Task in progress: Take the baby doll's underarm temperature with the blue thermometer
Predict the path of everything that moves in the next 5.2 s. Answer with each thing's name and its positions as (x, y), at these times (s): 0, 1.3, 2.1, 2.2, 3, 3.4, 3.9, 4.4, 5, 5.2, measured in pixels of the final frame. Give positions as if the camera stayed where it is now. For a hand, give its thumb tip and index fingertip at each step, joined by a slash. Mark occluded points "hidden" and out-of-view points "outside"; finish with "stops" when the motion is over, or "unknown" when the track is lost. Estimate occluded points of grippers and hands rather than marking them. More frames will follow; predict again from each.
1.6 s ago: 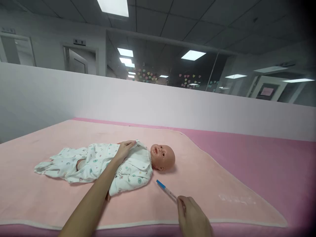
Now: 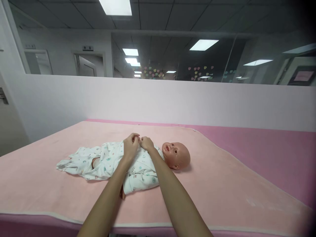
left hand: (138, 139)/(141, 137) (140, 147)/(142, 145) (139, 147)/(141, 145) (139, 147)/(141, 144) (139, 147)/(141, 144) (139, 146)/(141, 144) (139, 146)/(141, 144) (139, 146)/(141, 144) (157, 158)/(158, 155) (150, 143)/(151, 149)
right hand: (138, 142)/(140, 141) (176, 146)/(170, 142) (177, 147)/(170, 142) (177, 147)/(170, 146) (177, 145)/(172, 147) (176, 144)/(172, 146) (176, 145)/(172, 145) (177, 146)/(172, 146) (179, 142)/(175, 144) (185, 140)/(181, 139)

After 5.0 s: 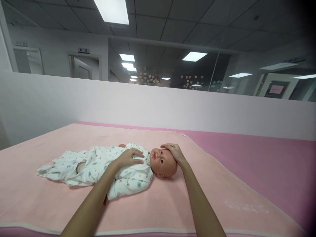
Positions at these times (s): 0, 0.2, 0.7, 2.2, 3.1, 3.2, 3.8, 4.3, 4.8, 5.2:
blue-tipped thermometer: hidden hidden (140, 145) (175, 178) hidden hidden (170, 189) stops
left hand: (143, 160)/(145, 157) (138, 145)/(139, 152) (138, 145)/(142, 148) (147, 156)/(148, 157) (144, 152)/(147, 152) (145, 152)/(147, 152) (143, 150)/(145, 156) (143, 158)/(148, 156) (142, 155)/(145, 156) (140, 157)/(143, 160)
right hand: (165, 145)/(162, 147) (170, 143)/(167, 142) (146, 150)/(145, 153) (190, 193)/(188, 188) (143, 158)/(141, 161) (144, 158)/(143, 161) (145, 160)/(139, 159) (146, 158)/(142, 156) stops

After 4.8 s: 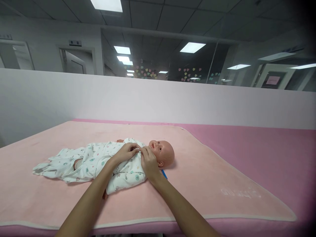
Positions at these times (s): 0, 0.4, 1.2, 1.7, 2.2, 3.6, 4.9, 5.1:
left hand: (139, 149)/(143, 150) (138, 151)/(141, 154) (138, 153)/(142, 149) (132, 143)/(135, 145) (129, 156)/(134, 152) (129, 155)/(131, 150) (129, 154)/(133, 148) (129, 155)/(133, 148)
right hand: (145, 153)/(137, 149) (145, 153)/(138, 151) (144, 152)/(140, 149) (142, 153)/(138, 150) (133, 150)/(131, 152) (132, 154)/(131, 152) (133, 151)/(131, 151) (133, 151)/(132, 152)

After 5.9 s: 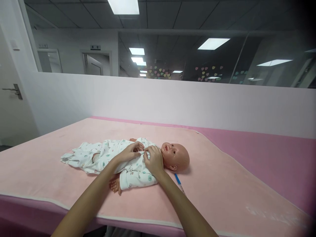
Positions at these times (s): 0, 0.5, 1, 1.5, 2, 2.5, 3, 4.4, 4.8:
left hand: (141, 154)/(145, 149) (141, 152)/(143, 147) (142, 151)/(144, 148) (131, 150)/(133, 148) (132, 153)/(134, 148) (131, 148)/(134, 147) (130, 153)/(132, 153) stops
right hand: (147, 152)/(145, 153) (147, 151)/(145, 152) (144, 154)/(142, 150) (144, 152)/(142, 150) (145, 152)/(142, 151) (135, 149)/(134, 149) (135, 153)/(133, 153) (134, 149)/(133, 151) (134, 149)/(132, 151)

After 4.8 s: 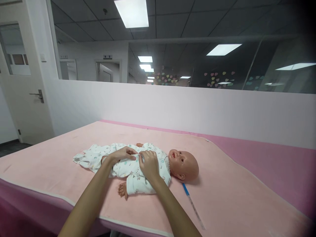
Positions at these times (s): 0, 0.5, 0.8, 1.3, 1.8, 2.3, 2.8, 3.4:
blue-tipped thermometer: (193, 206) (193, 206) (193, 206) (193, 206) (193, 206) (169, 167) (174, 126) (153, 157)
left hand: (136, 160)/(140, 157) (137, 159)/(139, 158) (137, 157)/(138, 157) (140, 151)/(141, 152) (140, 146)/(141, 143) (154, 164)/(157, 156) (140, 150)/(135, 142) (144, 151)/(148, 149)
right hand: (141, 154)/(139, 156) (141, 154)/(140, 156) (138, 157)/(138, 155) (140, 153)/(140, 153) (195, 204)/(198, 207) (176, 167)/(173, 175) (181, 118)/(193, 133) (161, 137)/(176, 153)

